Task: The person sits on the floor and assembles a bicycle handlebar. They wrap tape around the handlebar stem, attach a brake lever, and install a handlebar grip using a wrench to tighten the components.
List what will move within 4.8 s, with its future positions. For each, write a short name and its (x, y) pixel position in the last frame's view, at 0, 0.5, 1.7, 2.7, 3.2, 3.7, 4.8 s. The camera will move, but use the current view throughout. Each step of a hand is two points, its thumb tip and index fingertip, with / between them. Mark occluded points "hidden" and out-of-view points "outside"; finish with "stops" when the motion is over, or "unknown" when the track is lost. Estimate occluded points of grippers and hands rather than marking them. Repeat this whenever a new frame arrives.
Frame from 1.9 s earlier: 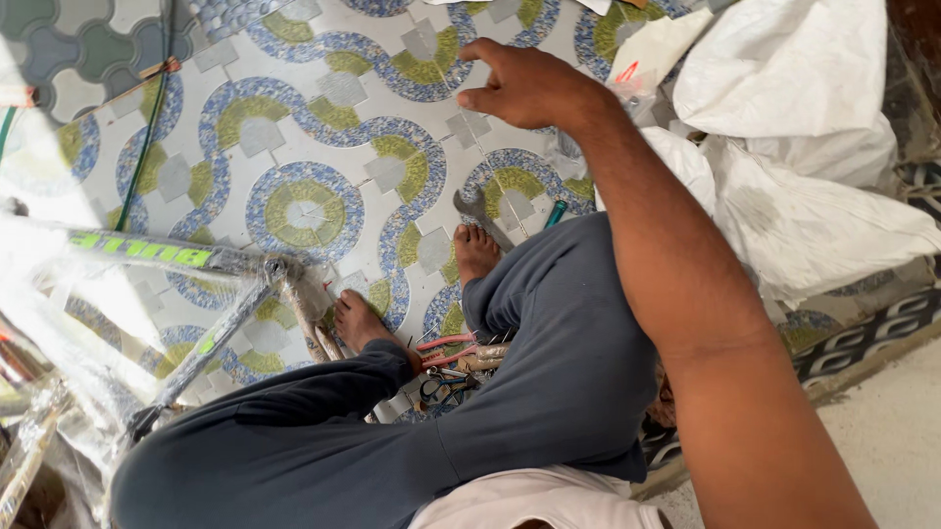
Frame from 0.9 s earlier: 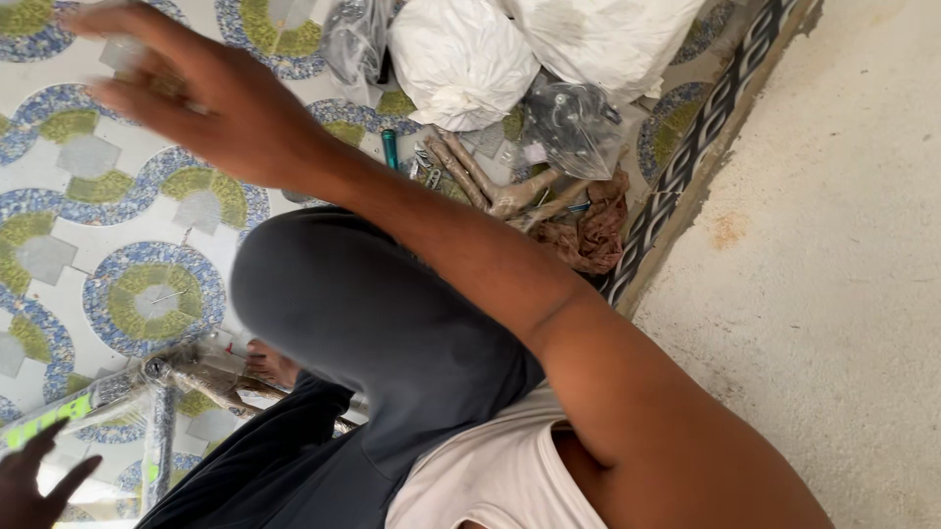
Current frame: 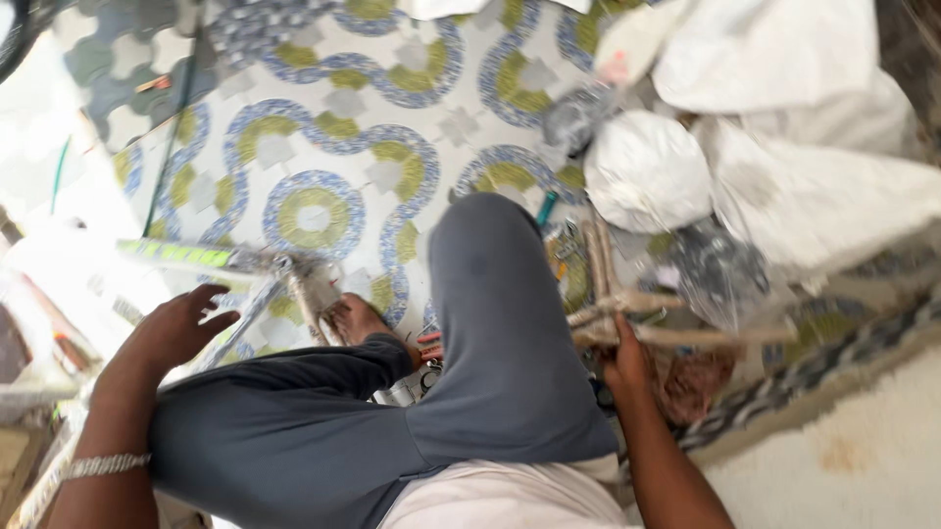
wrapped black bicycle handlebar with stem: (625, 335) (600, 365) hidden (546, 86) (224, 194) (196, 224) (127, 295)
left hand: (234, 315)/(221, 292) (215, 329)/(204, 302) (221, 336)/(210, 308) outside unknown
right hand: (623, 311)/(612, 307) (678, 323)/(671, 348) (737, 199)/(727, 224) (575, 16)/(605, 40) (285, 101)/(317, 129) (309, 150)/(323, 165) (261, 238)/(264, 229)

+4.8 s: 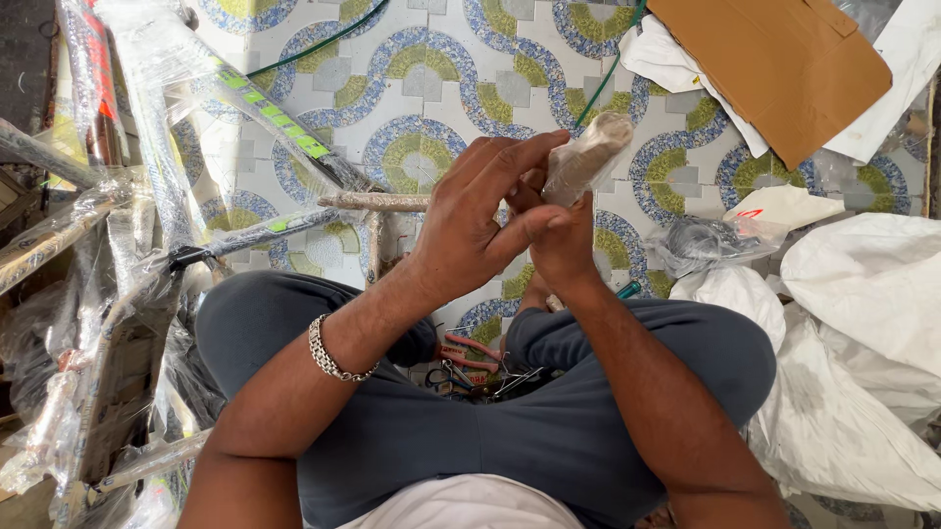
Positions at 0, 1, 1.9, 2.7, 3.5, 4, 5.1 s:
wrapped black bicycle handlebar with stem: (541, 203) (524, 237) (505, 257) (506, 228) (514, 242) (488, 240) (513, 189)
left hand: (556, 209)/(547, 138) (538, 165)/(555, 140) (583, 200)/(580, 229) (501, 201)/(518, 176) (556, 165)/(537, 134) (568, 163)/(516, 149) (596, 267)/(588, 269)
right hand: (522, 187)/(525, 181) (499, 230)/(499, 220) (470, 257)/(486, 266) (474, 227)/(478, 219) (485, 220)/(483, 212) (473, 217)/(483, 233) (485, 192)/(502, 195)

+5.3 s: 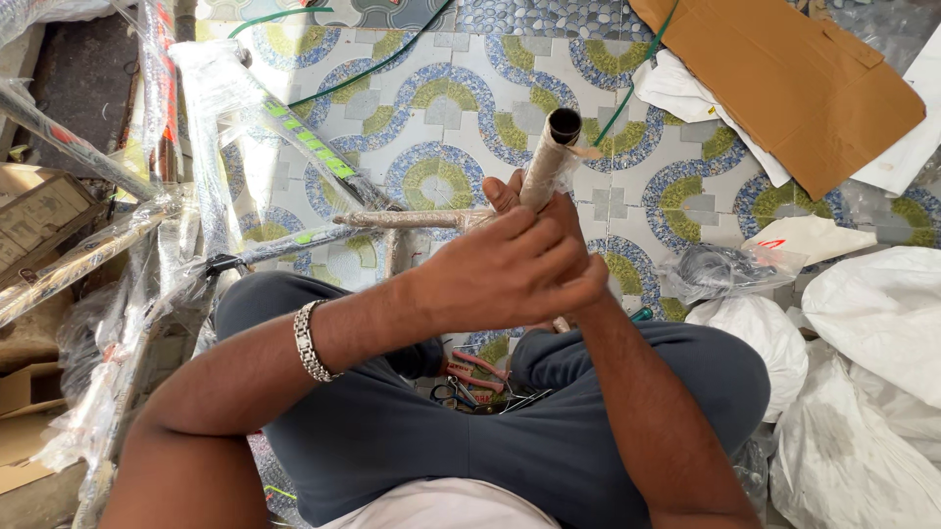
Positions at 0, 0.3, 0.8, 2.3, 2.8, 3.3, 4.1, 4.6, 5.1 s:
wrapped black bicycle handlebar with stem: (523, 209) (525, 209) (507, 219) (565, 244) (567, 252) (560, 255) (523, 260) (543, 247) (532, 274)
left hand: (571, 279)/(590, 267) (553, 195)/(526, 131) (534, 191)/(529, 133) (579, 262)/(564, 189) (568, 249)/(571, 196) (550, 241)/(545, 231) (525, 225)/(559, 224) (543, 205)/(541, 207) (546, 220)/(558, 206)
right hand: (499, 189)/(511, 207) (487, 218)/(490, 228) (548, 189)/(563, 164) (547, 256)/(585, 197) (545, 253)/(583, 221) (544, 261)/(577, 226) (536, 270)/(580, 213) (541, 270)/(582, 189) (553, 290)/(543, 226)

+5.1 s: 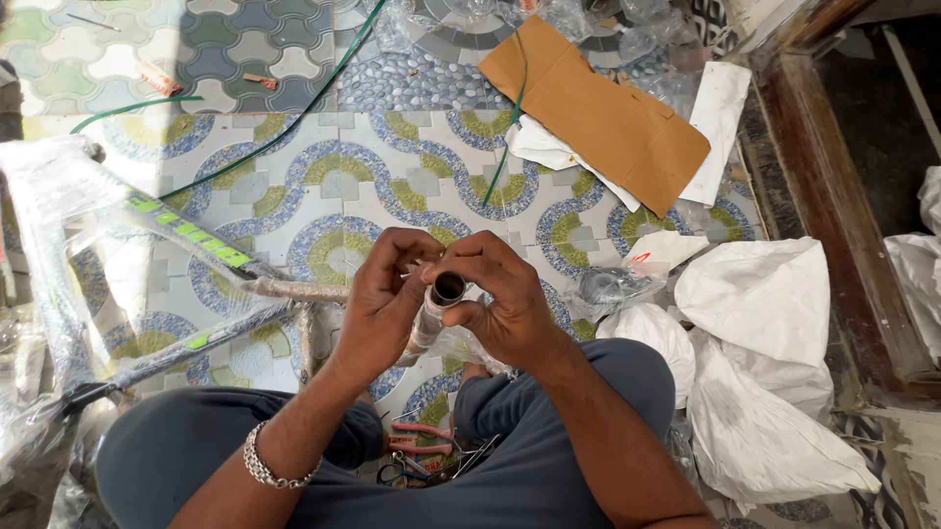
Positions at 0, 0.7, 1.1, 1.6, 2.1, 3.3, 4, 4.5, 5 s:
wrapped black bicycle handlebar with stem: (429, 316) (424, 285) (442, 310) (420, 287) (414, 288) (446, 274) (444, 284) (428, 298) (459, 255)
small brown paper wrapping scrap: hidden hidden hidden (462, 286) (436, 298) hidden (442, 354) stops
left hand: (433, 265)/(442, 252) (385, 270)/(446, 262) (413, 290)/(453, 294) (381, 273)/(436, 292) (426, 247)/(454, 279) (472, 273)/(454, 264) (453, 240)/(446, 244) (429, 264)/(407, 277) (433, 297)/(423, 301)
right hand: (450, 326)/(431, 271) (447, 313)/(441, 252) (469, 315)/(441, 288) (470, 294)/(456, 274) (399, 326)/(403, 317) (474, 278)/(478, 245) (472, 292)/(457, 256) (468, 277)/(449, 250) (508, 227)/(508, 214)

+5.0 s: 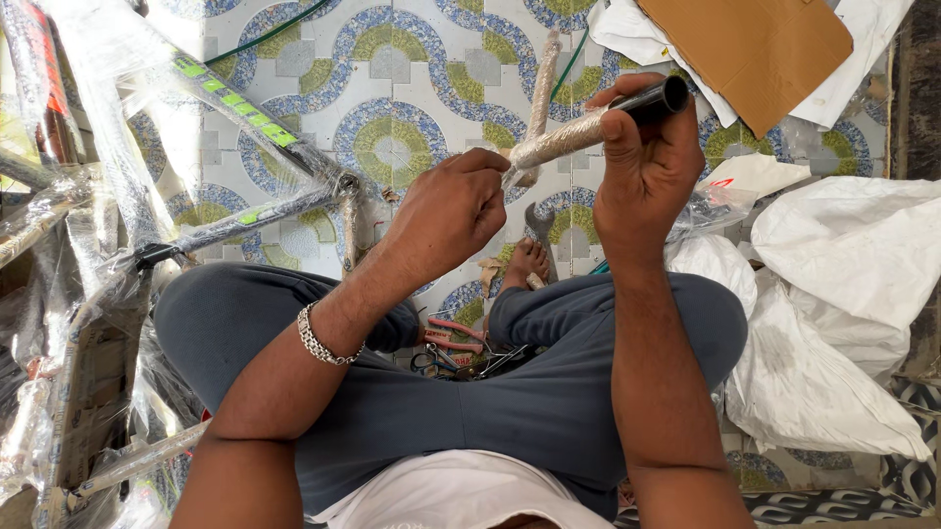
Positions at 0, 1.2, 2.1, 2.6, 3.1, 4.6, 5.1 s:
wrapped black bicycle handlebar with stem: (537, 153) (541, 171) (545, 174) (527, 161) (552, 146) (473, 162) (472, 168)
left hand: (496, 202)/(485, 206) (537, 195)/(526, 175) (577, 178)/(593, 146) (551, 174)/(559, 148) (471, 92)/(465, 55) (475, 130)/(525, 110) (506, 209)/(473, 133)
right hand: (611, 121)/(614, 102) (573, 142)/(586, 144) (502, 188)/(516, 157) (479, 179)/(493, 146) (639, 106)/(652, 102) (471, 162)/(475, 85) (457, 162)/(471, 159)

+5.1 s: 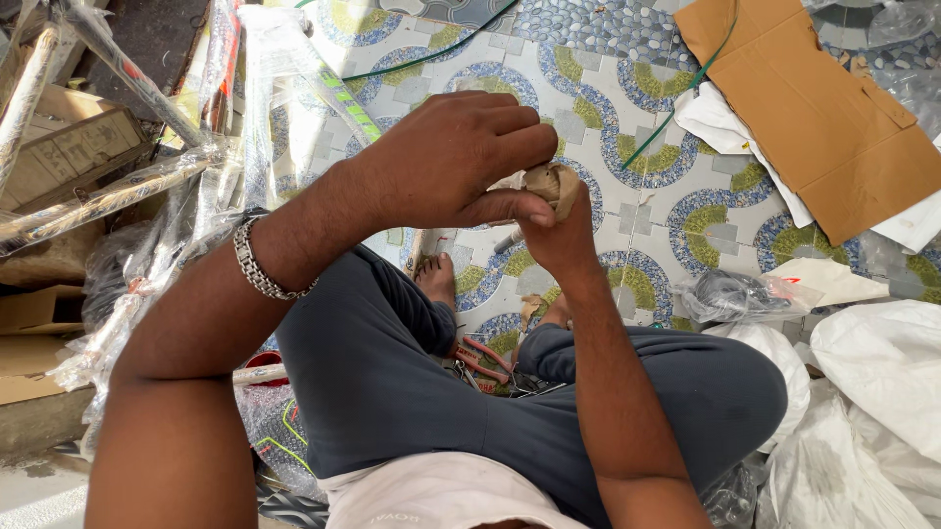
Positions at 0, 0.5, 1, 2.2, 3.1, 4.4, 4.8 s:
wrapped black bicycle handlebar with stem: (522, 206) (474, 226) (488, 232) (514, 201) (523, 227) (596, 201) (561, 227)
crumpled brown paper wrapping strip: (550, 188) (534, 235) (546, 183) hidden (511, 168) (535, 179) (535, 179)
left hand: (544, 225)/(530, 163) (582, 233)/(555, 221) (573, 152)/(547, 148) (546, 68)/(544, 67) (536, 158)/(513, 162) (553, 211)/(565, 99) (698, 274)/(625, 245)
right hand: (511, 198)/(524, 198) (478, 220)/(491, 218) (485, 205)/(498, 196) (508, 147)/(510, 163) (509, 184)/(514, 182) (603, 168)/(618, 164) (617, 231)/(586, 215)

